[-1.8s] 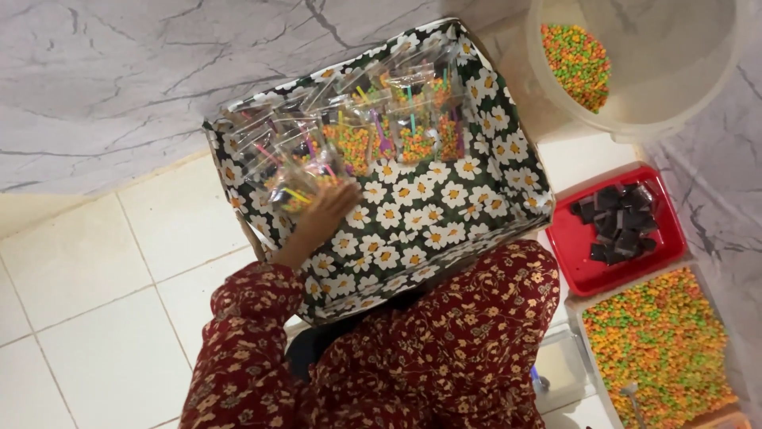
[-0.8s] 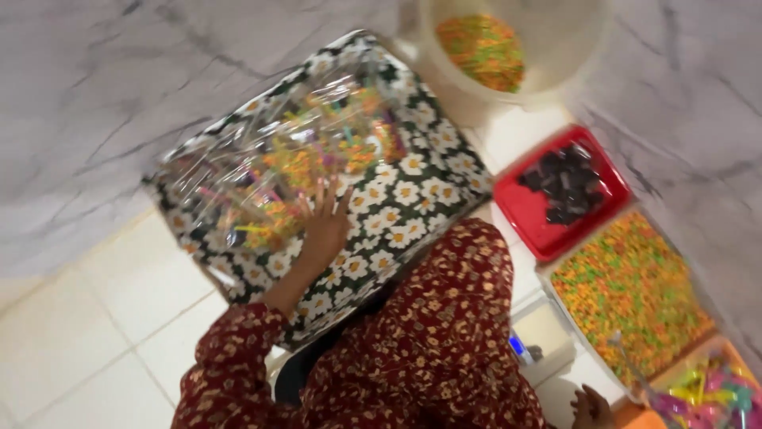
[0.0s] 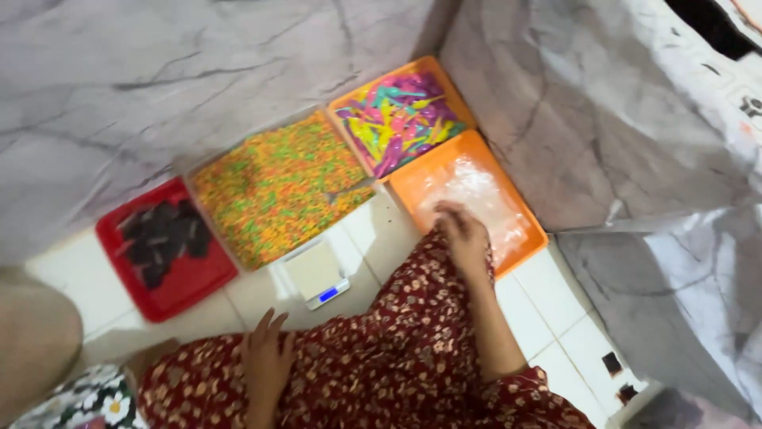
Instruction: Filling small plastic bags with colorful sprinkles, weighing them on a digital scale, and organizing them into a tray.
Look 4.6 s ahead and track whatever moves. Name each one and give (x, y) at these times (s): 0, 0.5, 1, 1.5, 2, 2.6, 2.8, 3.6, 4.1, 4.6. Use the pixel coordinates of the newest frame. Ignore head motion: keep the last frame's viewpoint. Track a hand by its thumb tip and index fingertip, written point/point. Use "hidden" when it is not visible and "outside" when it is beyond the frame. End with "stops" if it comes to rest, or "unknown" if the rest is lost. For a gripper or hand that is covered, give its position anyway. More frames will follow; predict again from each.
small clear zip bag: hidden (490, 203) (499, 184) (423, 259) (403, 272) (402, 257) (392, 256) (374, 198) (382, 178) (377, 199)
purple plastic spoon: hidden hidden hidden hidden hidden hidden hidden hidden (398, 144) (407, 178)
left hand: (292, 338)/(283, 318) (322, 320)/(317, 301) (399, 291)/(396, 268) (424, 250)/(398, 218) (411, 275)/(392, 243) (383, 282)/(392, 245) (376, 267)/(388, 233) (393, 210)/(373, 183) (400, 185)/(383, 157) (394, 212)/(382, 176)
right hand: (443, 224)/(438, 213) (470, 207)/(499, 184) (507, 209)/(522, 188) (437, 269)/(446, 232) (414, 268)/(413, 260) (419, 255)/(427, 251) (419, 226)/(424, 221) (380, 161)/(384, 154) (411, 147)/(405, 137) (438, 165)/(428, 167)

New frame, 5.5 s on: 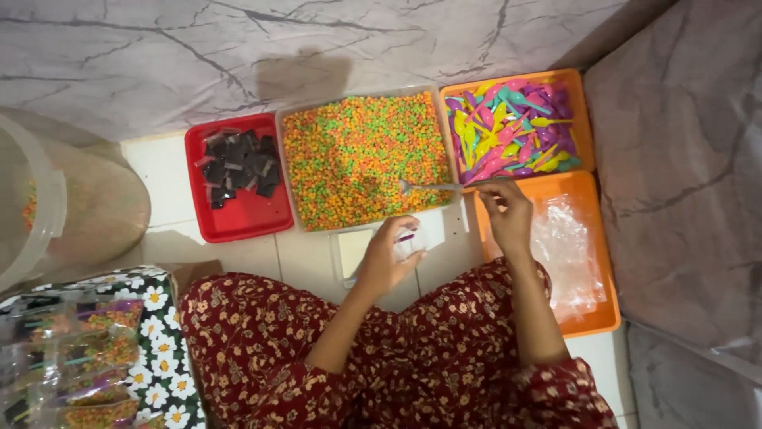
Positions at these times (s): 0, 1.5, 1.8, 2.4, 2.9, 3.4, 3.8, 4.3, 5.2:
small clear zip bag: (411, 240) (352, 191) (363, 188) (334, 180) (326, 193) (363, 179) (358, 181) (341, 176) (366, 175)
metal spoon: (429, 187) (410, 155) (377, 172) (417, 186) (392, 176) (377, 158) (425, 153) (409, 186) (365, 160)
purple plastic spoon: (406, 237) hidden hidden (330, 176) (320, 188) (339, 180) (354, 173) hidden hidden
left hand: (425, 256)/(415, 222) (362, 201)/(337, 168) (373, 195)/(352, 161) (355, 182)/(324, 151) (348, 200)/(315, 168) (375, 189)/(350, 150) (375, 188)/(350, 152) (367, 179)/(338, 145) (378, 184)/(356, 144)
right hand: (479, 195)/(477, 190) (455, 124)/(445, 125) (395, 160)/(392, 149) (427, 177)/(425, 173) (428, 159)/(425, 155) (397, 146)/(393, 126) (453, 150)/(451, 137) (424, 180)/(423, 172) (388, 154)/(381, 134)

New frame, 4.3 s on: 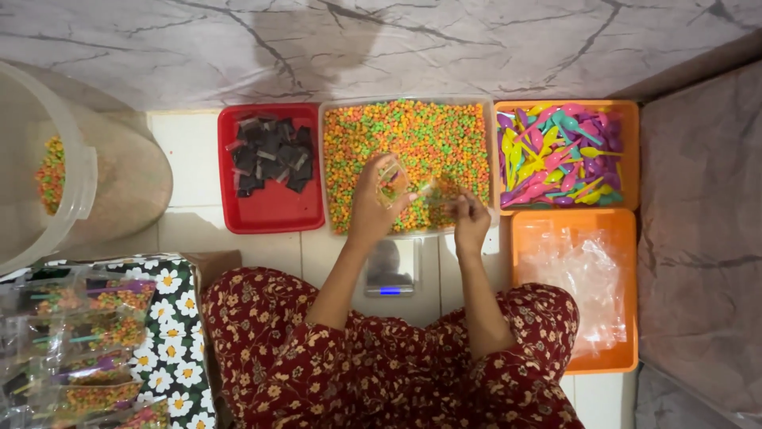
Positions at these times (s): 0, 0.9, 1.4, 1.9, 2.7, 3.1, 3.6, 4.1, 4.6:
small clear zip bag: (391, 185) (414, 185) (395, 171) (387, 177) (403, 182) (412, 205) (420, 225) (415, 249) (398, 253)
metal spoon: (446, 199) (440, 182) (476, 198) (462, 211) (472, 177) (471, 210) (447, 210) stops
purple plastic spoon: hidden hidden hidden hidden hidden hidden hidden (427, 259) (408, 261)
left hand: (420, 194)/(396, 153) (425, 197)/(412, 154) (420, 178)/(397, 140) (410, 188)/(399, 151) (420, 191)/(398, 156) (417, 211)/(406, 177) (416, 233)/(416, 192) (330, 257)/(324, 233) (337, 273)/(337, 252)
right hand: (464, 196)/(464, 187) (463, 180)/(461, 158) (497, 194)/(497, 180) (486, 205)/(485, 195) (515, 191)/(520, 172) (511, 229)/(528, 213) (431, 246)/(433, 213) (442, 263)/(445, 260) (446, 260)/(456, 251)

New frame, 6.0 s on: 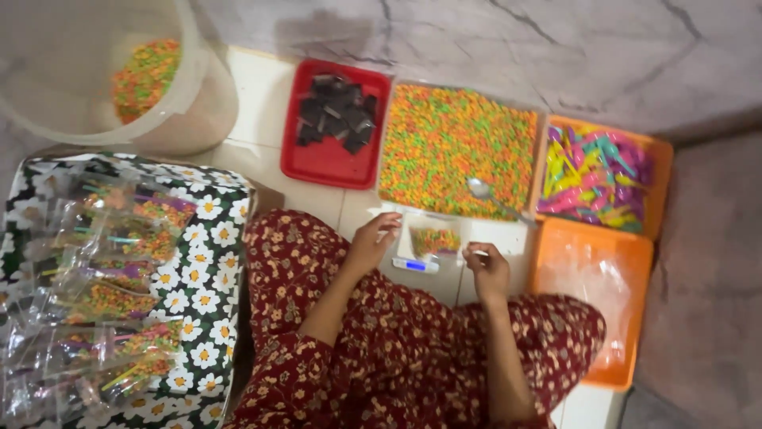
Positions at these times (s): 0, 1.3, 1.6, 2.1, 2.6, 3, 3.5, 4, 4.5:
small clear zip bag: (436, 241) (386, 171) (393, 178) (436, 235) (456, 272) (452, 275) (449, 283) (456, 296) (459, 310)
small dark chocolate sachet: hidden (314, 117) (362, 141) (443, 230) (476, 291) (477, 299) (477, 310) (472, 311) (468, 324)
left hand: (396, 232)/(400, 214) (339, 125)/(338, 127) (351, 137)/(351, 137) (434, 224)/(435, 220) (470, 288)/(462, 286) (474, 304)/(468, 268) (471, 328)/(476, 283) (458, 307)/(476, 290) (457, 315)/(474, 299)
right hand: (465, 252)/(471, 249) (389, 167)/(389, 164) (404, 178)/(401, 176) (454, 250)/(453, 249) (487, 302)/(482, 302) (484, 316)/(475, 319) (497, 317)/(487, 319) (487, 328)/(484, 312) (477, 331)/(467, 321)

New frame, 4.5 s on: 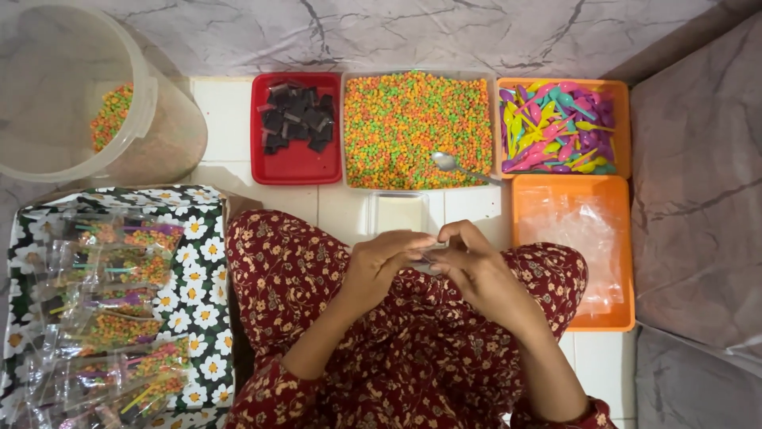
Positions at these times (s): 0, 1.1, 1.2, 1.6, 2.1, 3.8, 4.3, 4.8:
small clear zip bag: (431, 259) (443, 273) (443, 273) (446, 274) (421, 237) (159, 338) (159, 338) hidden
small dark chocolate sachet: (429, 259) hidden hidden hidden (382, 248) hidden hidden hidden
left hand: (417, 252)/(428, 234) (437, 267)/(437, 255) (440, 268)/(440, 257) (441, 268)/(444, 255) (367, 248)/(363, 237) (189, 330)/(144, 324) (197, 276)/(149, 277) (391, 258)/(382, 222)
right hand: (438, 263)/(427, 257) (448, 267)/(470, 248) (448, 268)/(472, 249) (450, 263)/(473, 251) (504, 218)/(507, 214) unknown

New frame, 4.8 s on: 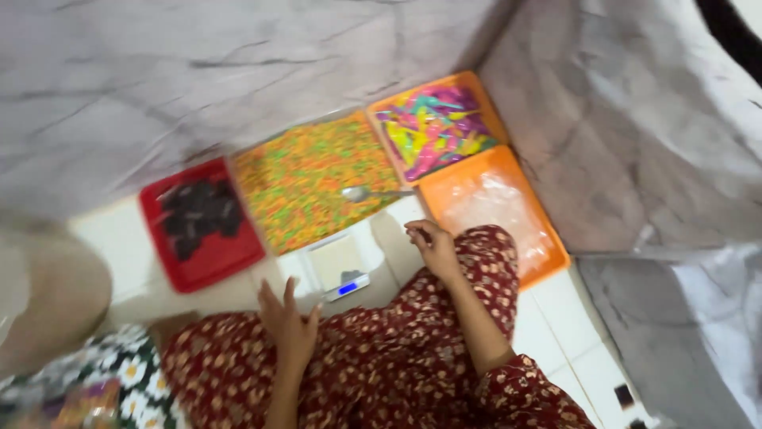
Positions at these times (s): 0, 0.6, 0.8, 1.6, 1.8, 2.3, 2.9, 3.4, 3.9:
empty clear zip bag: hidden hidden (519, 216) (458, 234) (448, 253) (427, 253) (414, 277) (416, 264) (415, 215)
left hand: (319, 306)/(292, 278) (333, 309)/(325, 286) (373, 303)/(367, 278) (466, 235)/(424, 196) (455, 237)/(422, 203) (434, 261)/(410, 223) (410, 293)/(407, 256) (432, 287)/(415, 219) (432, 222)/(425, 192)
right hand: (413, 235)/(408, 227) (527, 213)/(544, 200) (507, 212)/(536, 195) (473, 241)/(482, 219) (461, 260)/(473, 227) (441, 256)/(438, 246) (434, 269)/(433, 272) (417, 285)/(430, 285) (444, 163)/(442, 159)

